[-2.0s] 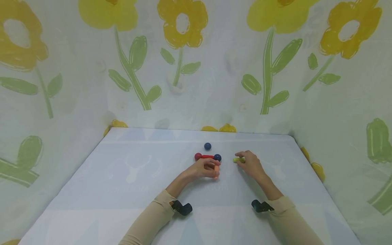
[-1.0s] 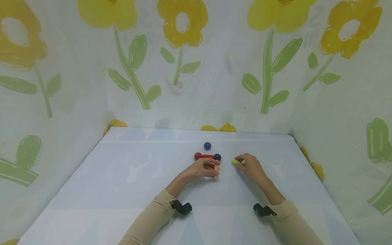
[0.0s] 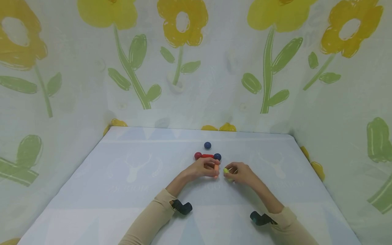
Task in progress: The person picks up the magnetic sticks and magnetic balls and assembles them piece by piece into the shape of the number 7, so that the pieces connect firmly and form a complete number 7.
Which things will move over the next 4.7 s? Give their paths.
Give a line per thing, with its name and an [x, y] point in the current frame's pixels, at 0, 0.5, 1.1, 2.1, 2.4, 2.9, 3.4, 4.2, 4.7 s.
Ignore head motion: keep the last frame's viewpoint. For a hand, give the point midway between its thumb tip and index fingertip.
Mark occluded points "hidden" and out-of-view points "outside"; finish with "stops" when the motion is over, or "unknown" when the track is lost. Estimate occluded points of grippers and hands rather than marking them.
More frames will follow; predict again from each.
yellow-green magnetic stick: [227, 172] [223, 182] [220, 185] [217, 185] [216, 185] [215, 184] [214, 182] stops
left hand: [217, 169] [217, 169] [217, 169] [217, 169] [218, 169] [218, 169] [218, 163] [214, 160] [207, 150]
right hand: [224, 173] [219, 181] [216, 186] [214, 183] [214, 182] [213, 180] [213, 177] stops

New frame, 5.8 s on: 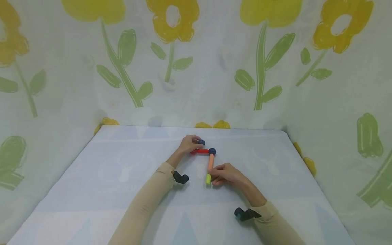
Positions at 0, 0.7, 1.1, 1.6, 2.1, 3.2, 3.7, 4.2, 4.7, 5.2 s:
dark blue magnetic ball: [201, 143] [200, 142] [199, 141] [197, 145] [196, 151] [201, 179] [202, 187] [205, 190] stops
left hand: [201, 143] [199, 142] [198, 142] [197, 145] [197, 152] [200, 180] [202, 189] [205, 192] [208, 192] [208, 191]

